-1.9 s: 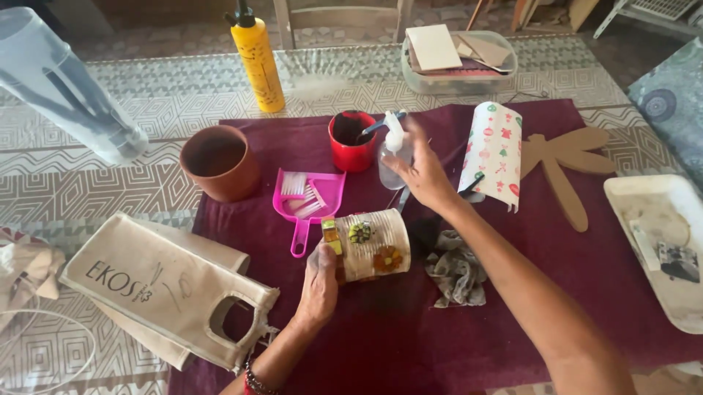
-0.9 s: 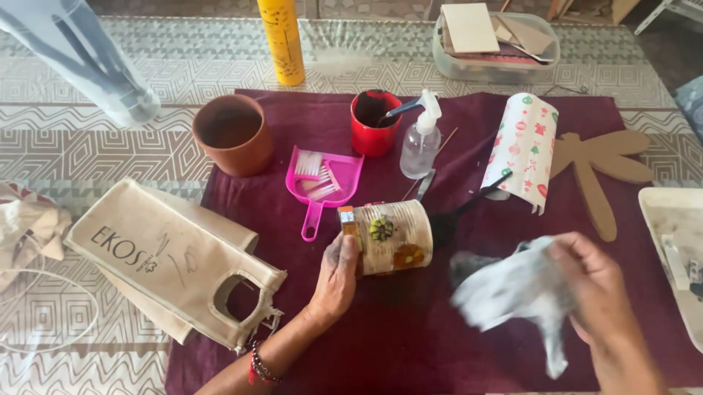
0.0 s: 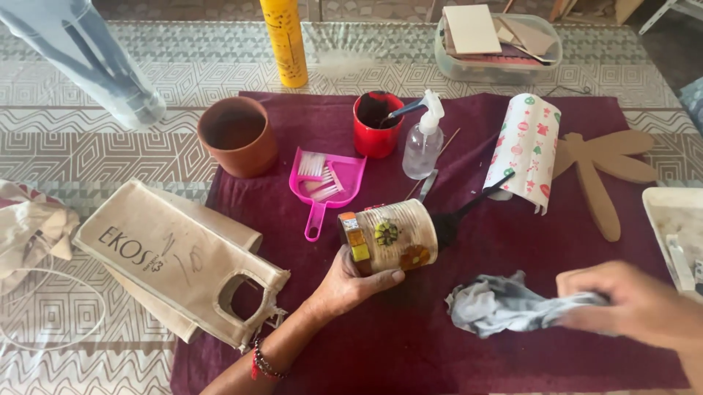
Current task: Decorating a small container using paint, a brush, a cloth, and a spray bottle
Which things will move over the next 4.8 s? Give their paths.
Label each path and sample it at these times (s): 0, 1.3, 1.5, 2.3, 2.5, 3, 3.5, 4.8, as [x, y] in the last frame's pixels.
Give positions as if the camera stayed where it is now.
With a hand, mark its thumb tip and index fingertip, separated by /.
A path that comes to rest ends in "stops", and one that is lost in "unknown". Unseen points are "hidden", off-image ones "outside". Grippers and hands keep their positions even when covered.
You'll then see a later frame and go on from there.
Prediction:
stained gray cloth: [513, 306] [489, 314] [514, 282] [401, 248] [395, 245] [403, 250] [393, 249] [405, 250]
left hand: [402, 277]/[407, 253] [398, 270]/[404, 253] [399, 271]/[405, 255] [396, 265]/[397, 259] [397, 262]/[391, 271] [401, 262]/[391, 273] [398, 263]/[388, 271] [394, 261]/[394, 260]
right hand: [557, 319]/[587, 323] [547, 322]/[543, 328] [564, 253]/[531, 220] [402, 252]/[405, 255] [404, 248]/[396, 251] [409, 253]/[404, 256] [396, 256]/[394, 256] [408, 248]/[404, 251]

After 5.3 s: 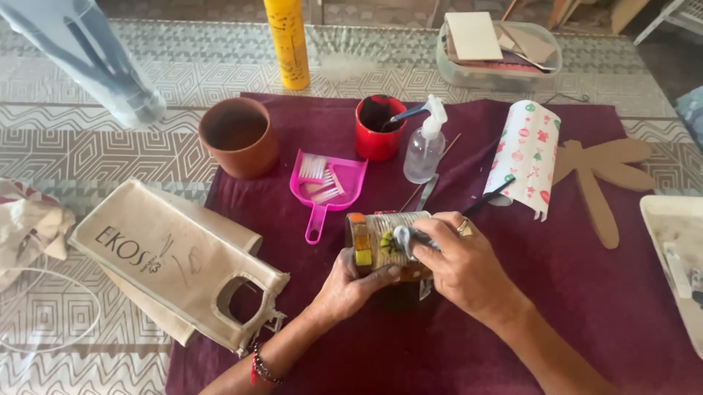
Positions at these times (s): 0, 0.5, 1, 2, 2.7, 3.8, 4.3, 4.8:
stained gray cloth: [411, 241] [410, 258] [416, 252] [417, 253] [411, 226] [411, 258] [413, 250] [439, 247]
left hand: [407, 269]/[396, 278] [408, 272]/[397, 279] [410, 268]/[399, 280] [402, 274]/[409, 271] [402, 272]/[406, 262] [403, 273]/[397, 276] [403, 272]/[406, 272] [401, 273]/[409, 259]
right hand: [422, 243]/[407, 245] [409, 266]/[410, 266] [415, 259]/[419, 261] [417, 256]/[424, 257] [414, 236]/[415, 227] [412, 263]/[415, 266] [420, 246]/[418, 255] [460, 241]/[438, 239]

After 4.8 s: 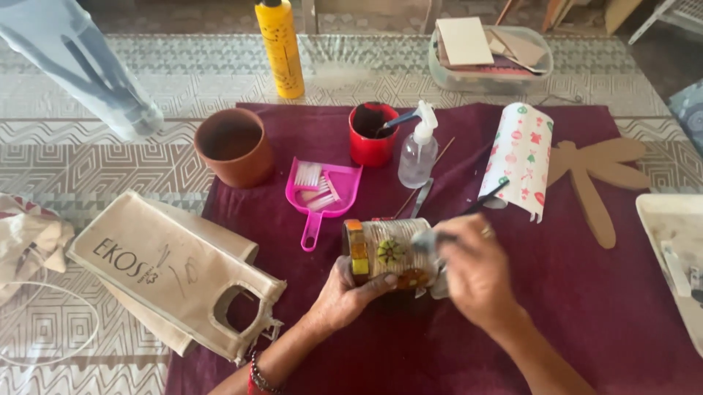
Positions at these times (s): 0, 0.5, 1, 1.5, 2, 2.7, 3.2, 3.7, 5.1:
stained gray cloth: [431, 250] [403, 252] [411, 254] [408, 253] [404, 254] [395, 254] [419, 272] [427, 274] [434, 252]
left hand: [394, 277]/[402, 263] [395, 277]/[386, 286] [395, 275]/[398, 270] [395, 276]/[399, 273] [394, 278]/[395, 281] [395, 277]/[390, 286] [386, 257]/[392, 246] [386, 257]/[392, 248] [406, 273]/[395, 278]
right hand: [451, 244]/[429, 242] [406, 251]/[406, 260] [404, 259]/[409, 258] [410, 255]/[417, 262] [406, 253]/[414, 261] [391, 268]/[399, 259] [414, 284]/[415, 279] [399, 289]/[398, 283] [433, 254]/[441, 269]

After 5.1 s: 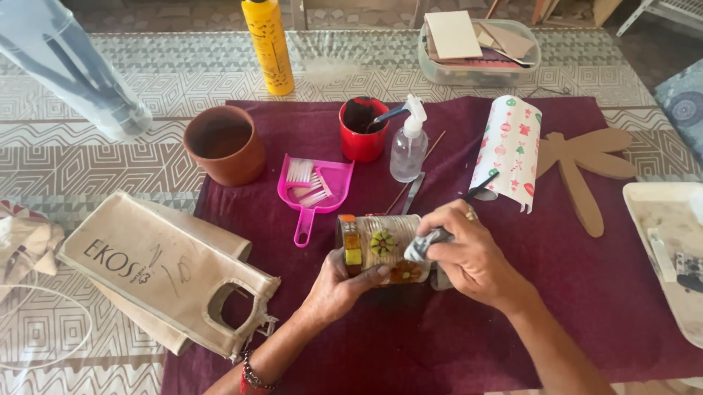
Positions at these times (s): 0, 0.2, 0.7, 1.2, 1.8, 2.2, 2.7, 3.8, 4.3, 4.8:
stained gray cloth: [426, 246] [415, 235] [453, 226] [411, 233] [468, 238] [457, 243] [436, 240] [397, 232] [395, 239] [410, 223]
left hand: [399, 267]/[388, 272] [399, 269]/[384, 278] [389, 271]/[393, 264] [391, 273]/[392, 268] [390, 273]/[395, 262] [388, 268]/[393, 255] [398, 277]/[379, 287] [392, 274]/[379, 279] [388, 271]/[386, 276] [389, 271]/[386, 273]
right hand: [425, 248]/[433, 263] [413, 236]/[418, 251] [479, 205]/[485, 204] [421, 245]/[411, 233] [478, 210]/[499, 183] [463, 269]/[493, 252] [419, 263]/[422, 250] [377, 248]/[371, 246] [383, 260]/[378, 249] [397, 218]/[407, 211]

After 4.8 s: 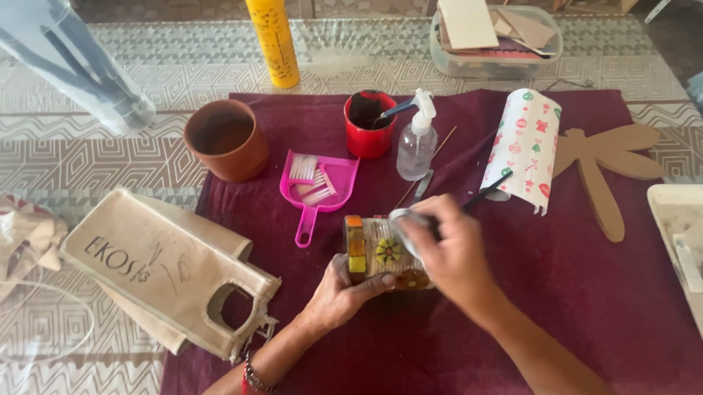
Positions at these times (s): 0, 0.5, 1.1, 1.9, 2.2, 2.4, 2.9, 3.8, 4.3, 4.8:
decorated tin can with flowers: [390, 252] [383, 252] [386, 249] [379, 234] [375, 240] [376, 241] [370, 241] [368, 241] [359, 244] [364, 246]
stained gray cloth: [414, 228] [396, 236] [400, 234] [489, 226] [429, 246] [402, 255] [398, 258] [427, 237] [408, 221] [400, 237]
left hand: [391, 278]/[388, 279] [392, 280]/[401, 279] [395, 277]/[383, 285] [387, 291]/[390, 234] [356, 263]/[388, 236] [349, 245]/[386, 250] [337, 239]/[379, 247] [330, 209]/[364, 223] [354, 259]/[373, 225] [354, 245]/[384, 238]
right hand: [401, 223]/[412, 215] [373, 253]/[372, 240] [385, 256]/[373, 255] [549, 224]/[500, 193] [416, 269]/[401, 258] [381, 273]/[374, 267] [378, 291]/[372, 281] [416, 281]/[422, 253] [401, 247]/[390, 235] [384, 269]/[382, 259]

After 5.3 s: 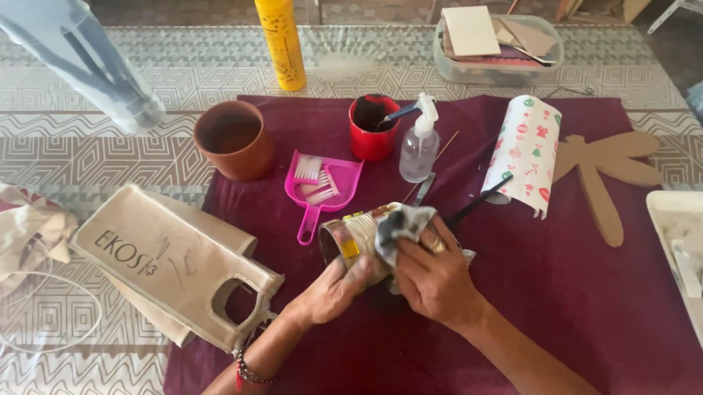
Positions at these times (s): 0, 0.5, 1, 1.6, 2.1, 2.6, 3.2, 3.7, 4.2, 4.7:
stained gray cloth: [402, 230] [466, 234] [408, 247] [402, 241] [410, 249] [441, 229] [437, 237] [447, 251] [447, 251] hidden
clear spray bottle: [418, 147] [418, 147] [418, 147] [418, 147] [418, 147] [418, 147] [418, 147] [418, 147] [435, 155] [447, 287]
left hand: [366, 258]/[393, 255] [321, 206]/[368, 217] [327, 211]/[372, 221] [332, 222]/[364, 226] [337, 279]/[334, 222] [357, 229]/[371, 227] [308, 200]/[365, 216] [334, 217]/[353, 222] [321, 204]/[363, 213] [304, 204]/[370, 218]
right hand: [392, 265]/[387, 254] [468, 230]/[470, 214] [389, 274]/[382, 257] [388, 262]/[383, 250] [388, 281]/[386, 268] [462, 230]/[450, 209] [448, 240]/[441, 218] [438, 167]/[479, 129] [443, 136]/[458, 115] [420, 257]/[407, 247]

